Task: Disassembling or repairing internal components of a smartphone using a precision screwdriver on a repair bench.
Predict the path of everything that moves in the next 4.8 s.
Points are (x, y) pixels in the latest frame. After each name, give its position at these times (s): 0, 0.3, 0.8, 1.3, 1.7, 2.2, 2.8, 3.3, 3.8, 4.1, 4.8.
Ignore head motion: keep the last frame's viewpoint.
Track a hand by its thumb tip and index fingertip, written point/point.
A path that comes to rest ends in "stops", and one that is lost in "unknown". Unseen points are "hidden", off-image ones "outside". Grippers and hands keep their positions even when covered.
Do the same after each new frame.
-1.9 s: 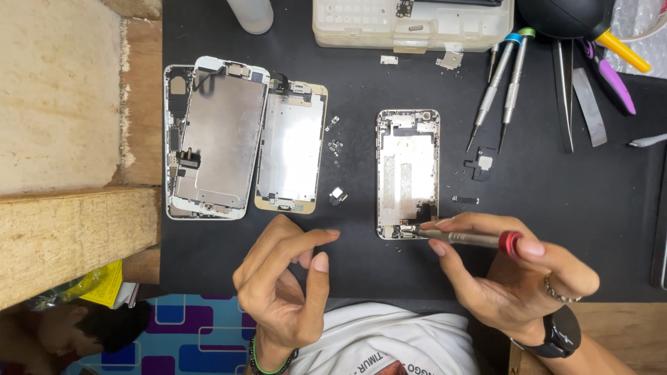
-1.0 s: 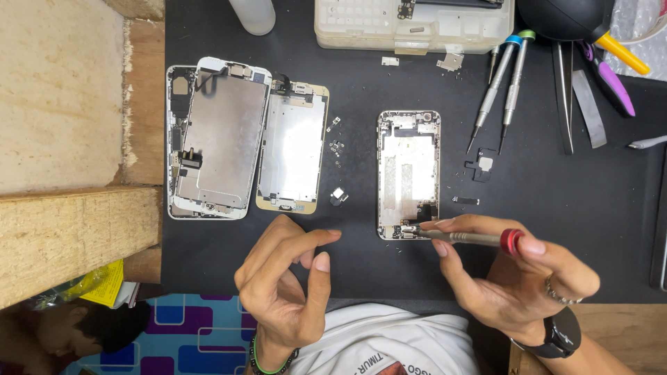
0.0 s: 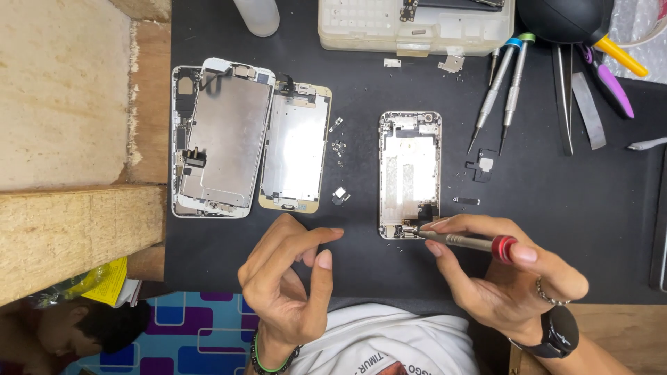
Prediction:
silver precision screwdriver with red cap: (465, 242) (469, 238) (459, 253) (464, 241) (467, 236) (481, 236) (550, 211) (545, 206) (571, 206) (574, 207) (563, 213)
left hand: (325, 250)/(338, 236) (325, 251)/(336, 236) (325, 251)/(336, 236) (324, 251)/(337, 237) (325, 251)/(336, 236) (325, 250)/(338, 236) (441, 292)/(452, 253) (468, 281)/(467, 231) (468, 282)/(466, 234) (469, 282)/(464, 229) (406, 250)/(415, 230)
right hand: (428, 238)/(519, 258) (432, 235)/(528, 254) (427, 259)/(502, 268) (434, 237)/(513, 254) (433, 237)/(529, 249) (445, 232)/(490, 218) (518, 219)/(626, 199) (511, 219)/(615, 194) (539, 208)/(649, 201) (543, 208)/(653, 201) (518, 216)/(637, 208)

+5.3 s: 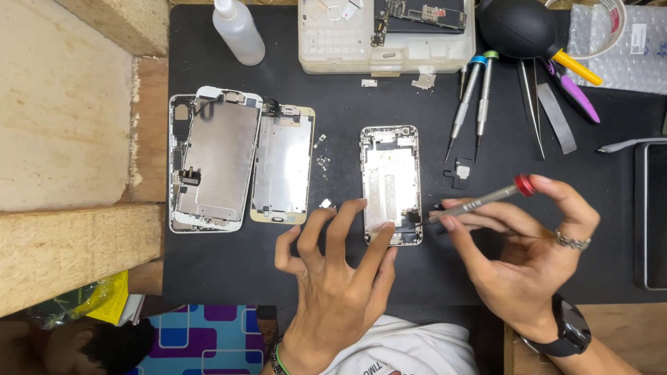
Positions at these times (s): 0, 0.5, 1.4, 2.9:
silver precision screwdriver with red cap: (475, 204) (458, 196) (456, 195) (583, 220)
left hand: (388, 247)/(391, 232) (388, 248)/(385, 231) (385, 240)/(389, 235) (442, 245)/(446, 233)
right hand: (446, 221)/(535, 191) (436, 216)/(505, 175) (437, 216)/(504, 172) (545, 224)/(656, 214)

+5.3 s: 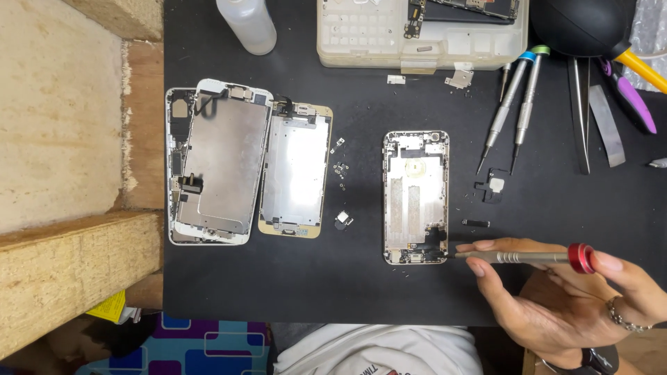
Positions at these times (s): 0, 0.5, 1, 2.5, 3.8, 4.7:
silver precision screwdriver with red cap: (516, 257) (499, 266) (491, 265) (485, 275) (484, 282) (489, 280)
right hand: (476, 251)/(552, 250) (458, 259)/(576, 277) (447, 261)/(558, 273) (441, 274)/(550, 294) (451, 277)/(539, 300) (451, 273)/(553, 305)

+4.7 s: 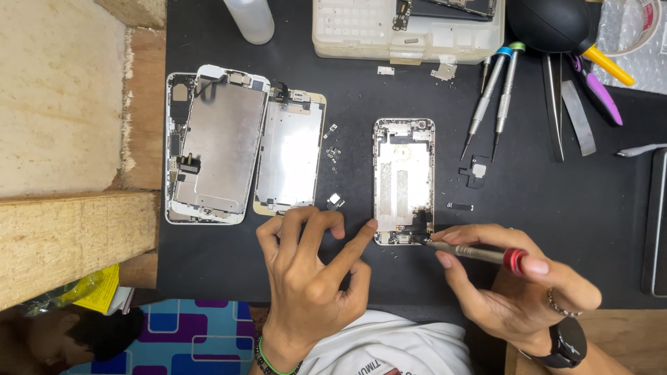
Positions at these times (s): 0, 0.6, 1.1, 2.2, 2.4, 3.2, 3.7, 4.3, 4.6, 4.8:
silver precision screwdriver with red cap: (474, 253) (485, 243) (543, 229) (538, 229) (547, 228) (459, 249) (454, 249) (434, 262) stops
left hand: (344, 252)/(376, 225) (345, 251)/(374, 225) (345, 269)/(378, 244) (432, 295)/(448, 251) (433, 294)/(446, 252) (303, 273)/(311, 256) (277, 278)/(290, 262) (281, 276)/(296, 261) stops
right hand: (439, 252)/(531, 269) (452, 240)/(550, 252) (514, 234)/(613, 212) (512, 237)/(607, 222) (519, 231)/(618, 220) (430, 257)/(515, 256) (423, 257)/(504, 253) (400, 261)/(461, 275) (402, 261)/(463, 278) (411, 259)/(470, 275)

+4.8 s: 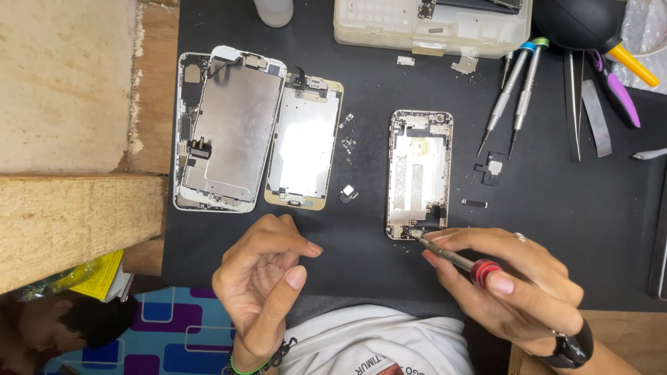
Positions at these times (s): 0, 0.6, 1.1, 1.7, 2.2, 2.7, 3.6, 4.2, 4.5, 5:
silver precision screwdriver with red cap: (454, 258) (469, 259) (475, 258) (477, 250) (505, 242) (561, 235) (559, 233) (574, 235) (561, 239) (501, 208)
left hand: (301, 268)/(313, 254) (302, 268)/(316, 253) (304, 266)/(316, 252) (304, 265)/(316, 252) (304, 266)/(317, 251) (393, 286)/(404, 266) (480, 294)/(475, 249) (470, 290)/(474, 252) (400, 248)/(402, 227) (396, 253)/(407, 224)
right hand: (427, 254)/(494, 270) (430, 255)/(519, 277) (445, 255)/(490, 258) (440, 247)/(537, 260) (467, 237)/(551, 240) (540, 238)/(634, 233) (535, 237)/(631, 229) (548, 239)/(653, 235) (520, 244)/(645, 249) (474, 215)/(573, 204)

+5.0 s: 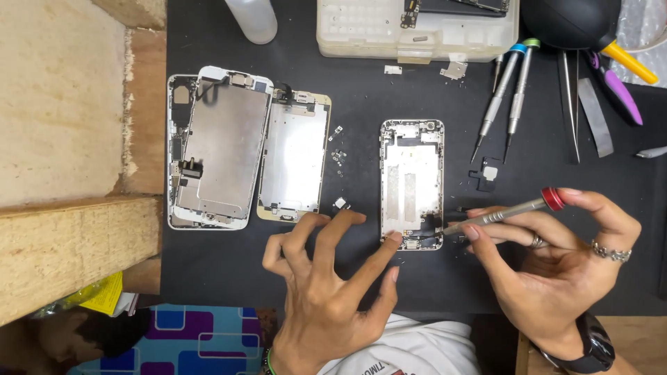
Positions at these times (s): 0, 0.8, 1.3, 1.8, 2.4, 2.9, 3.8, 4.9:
silver precision screwdriver with red cap: (495, 217) (490, 211) (486, 241) (509, 252) (521, 258) (518, 259) (509, 231) (511, 233)
left hand: (390, 265)/(398, 236) (388, 264)/(400, 243) (386, 257)/(393, 237) (386, 255)/(392, 232) (388, 255)/(392, 234) (388, 256)/(390, 233) (376, 250)/(396, 234) (354, 272)/(388, 264)
right hand: (469, 224)/(567, 212) (470, 224)/(548, 195) (466, 235)/(496, 234) (485, 243)/(482, 220) (554, 269)/(483, 255) (493, 262)/(506, 244) (474, 227)/(577, 211) (477, 226)/(560, 212)

